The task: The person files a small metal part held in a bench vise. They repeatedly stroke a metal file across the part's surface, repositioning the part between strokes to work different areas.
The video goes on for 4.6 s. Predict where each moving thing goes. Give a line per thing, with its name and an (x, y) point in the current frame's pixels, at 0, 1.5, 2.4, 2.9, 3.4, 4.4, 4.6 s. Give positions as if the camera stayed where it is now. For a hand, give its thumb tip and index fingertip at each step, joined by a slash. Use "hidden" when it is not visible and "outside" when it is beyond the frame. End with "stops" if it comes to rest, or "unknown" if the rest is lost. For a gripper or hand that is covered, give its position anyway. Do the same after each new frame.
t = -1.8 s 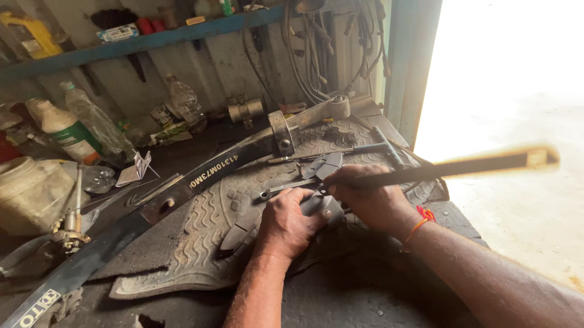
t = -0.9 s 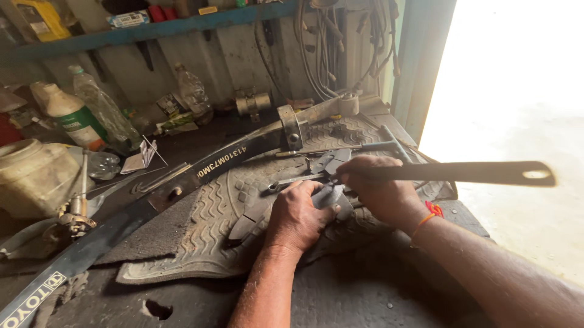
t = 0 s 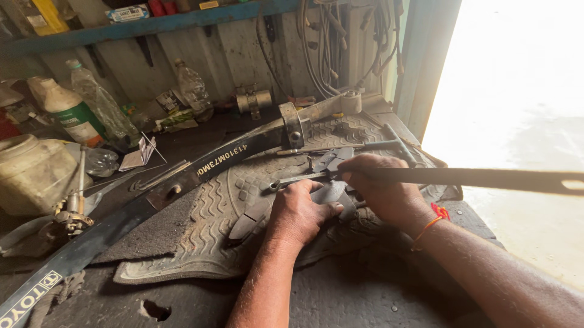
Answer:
long flat hacksaw blade: (452, 178) (452, 166) (444, 164) (454, 159) (451, 154) (457, 134) (450, 124)
right hand: (349, 175)/(343, 168) (350, 175)/(345, 171) (347, 173)/(343, 170) (345, 176)/(341, 171) (346, 176)/(342, 173) (355, 183)/(348, 180) (355, 179)/(349, 177)

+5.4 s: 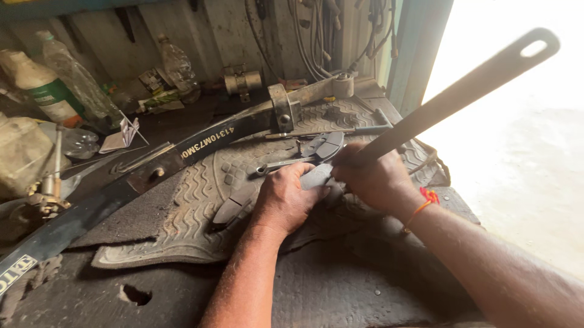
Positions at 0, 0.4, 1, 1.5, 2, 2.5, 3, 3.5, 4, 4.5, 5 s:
long flat hacksaw blade: (443, 106) (446, 109) (460, 97) (443, 81) (416, 75) (392, 101) (409, 106) (446, 87) (456, 87) (456, 96) (463, 101)
right hand: (336, 168)/(336, 162) (342, 165)/(341, 160) (352, 160)/(350, 152) (348, 161)/(347, 153) (341, 155)/(340, 149) (340, 151)/(339, 148) (340, 160)/(339, 156) (338, 163)/(337, 161) (344, 158)/(343, 155) (345, 156)/(343, 153) (353, 148)/(351, 148)

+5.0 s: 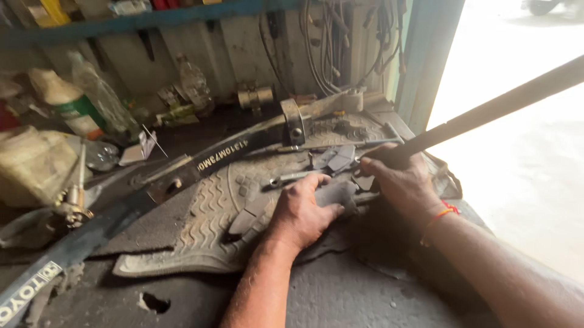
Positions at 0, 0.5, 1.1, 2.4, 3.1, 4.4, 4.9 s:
long flat hacksaw blade: (474, 118) (446, 110) (441, 109) (435, 110) (436, 104) (408, 93) (403, 101)
gray brake pad: (333, 194) (326, 197) (327, 195) (328, 195) (325, 196) (325, 199) (321, 204)
left hand: (342, 208)/(330, 180) (334, 212)/(317, 161) (336, 208)/(315, 159) (336, 208)/(315, 158) (337, 209)/(319, 157) (332, 214)/(320, 163) (330, 210)/(318, 155)
right hand: (366, 161)/(363, 161) (342, 185)/(342, 180) (347, 174)/(350, 170) (341, 174)/(342, 170) (339, 187)/(338, 179) (336, 186)/(331, 180) (324, 192)/(321, 184)

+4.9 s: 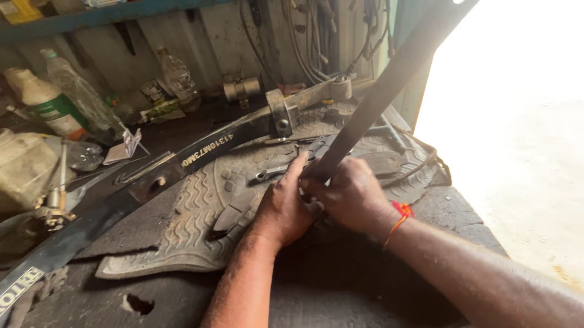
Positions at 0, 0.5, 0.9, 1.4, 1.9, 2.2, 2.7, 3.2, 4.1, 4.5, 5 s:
long flat hacksaw blade: (388, 87) (395, 88) (442, 170) (449, 127) (459, 101) (436, 99) (412, 101) (401, 109) (404, 95) (408, 93) (408, 91)
gray brake pad: (309, 196) (317, 189) (316, 195) (321, 189) (322, 188) (318, 190) (321, 183) (322, 185) (318, 185) (315, 188) (313, 182)
left hand: (319, 202)/(305, 145) (324, 205)/(303, 145) (327, 203)/(305, 141) (328, 205)/(304, 146) (327, 204)/(304, 146) (327, 206)/(304, 146) (325, 203)/(303, 145) (326, 204)/(304, 147) (326, 201)/(311, 156) (326, 201)/(312, 162) (330, 180)/(324, 178)
right hand: (311, 184)/(308, 176) (323, 167)/(323, 165) (315, 184)/(312, 177) (331, 169)/(331, 164) (339, 162)/(340, 159) (326, 177)/(324, 171) (344, 162)/(343, 161) (346, 162)/(347, 162) (340, 171)/(337, 166) (333, 177)/(330, 174) (329, 172)/(328, 169)

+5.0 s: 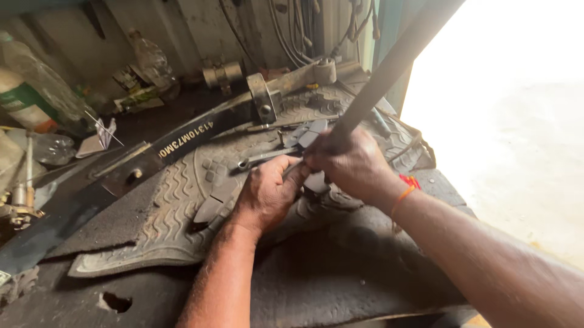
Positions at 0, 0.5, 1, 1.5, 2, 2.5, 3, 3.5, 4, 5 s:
long flat hacksaw blade: (388, 73) (415, 71) (423, 67) (417, 67) (392, 69) (410, 70) (411, 71) (384, 77) (401, 79) (408, 70)
left hand: (311, 167)/(306, 166) (311, 175)/(307, 159) (308, 174)/(307, 159) (309, 177)/(306, 159) (310, 176)/(307, 164) (314, 177)/(304, 163) (315, 176)/(300, 161) (303, 175)/(299, 144) (309, 177)/(291, 149) (308, 173)/(306, 160)
right hand: (310, 159)/(309, 156) (326, 143)/(323, 141) (328, 142)/(325, 138) (322, 145)/(322, 139) (304, 157)/(307, 155) (318, 146)/(315, 146) (309, 143)/(313, 140) (297, 164)/(296, 163) (305, 151)/(304, 154) (318, 146)/(317, 146)

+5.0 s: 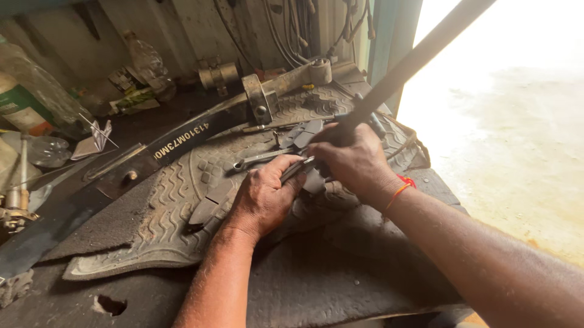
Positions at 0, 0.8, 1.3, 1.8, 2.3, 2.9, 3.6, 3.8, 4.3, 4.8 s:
long flat hacksaw blade: (401, 72) (381, 75) (387, 70) (418, 65) (415, 68) (392, 77) (404, 67) (383, 70) (460, 57) (399, 66)
left hand: (304, 176)/(302, 163) (306, 177)/(303, 162) (300, 165)/(295, 160) (299, 179)/(292, 164) (299, 180)/(292, 167) (299, 180)/(290, 171) (302, 180)/(293, 166) (301, 180)/(291, 170) (295, 181)/(285, 172) (302, 181)/(296, 167)
right hand: (313, 149)/(312, 149) (314, 154)/(312, 155) (318, 150)/(319, 148) (325, 139)/(326, 138) (330, 134)/(328, 141) (300, 149)/(301, 155) (297, 146)/(301, 148) (295, 153)/(296, 160) (349, 124)/(351, 128) (312, 148)/(314, 148)

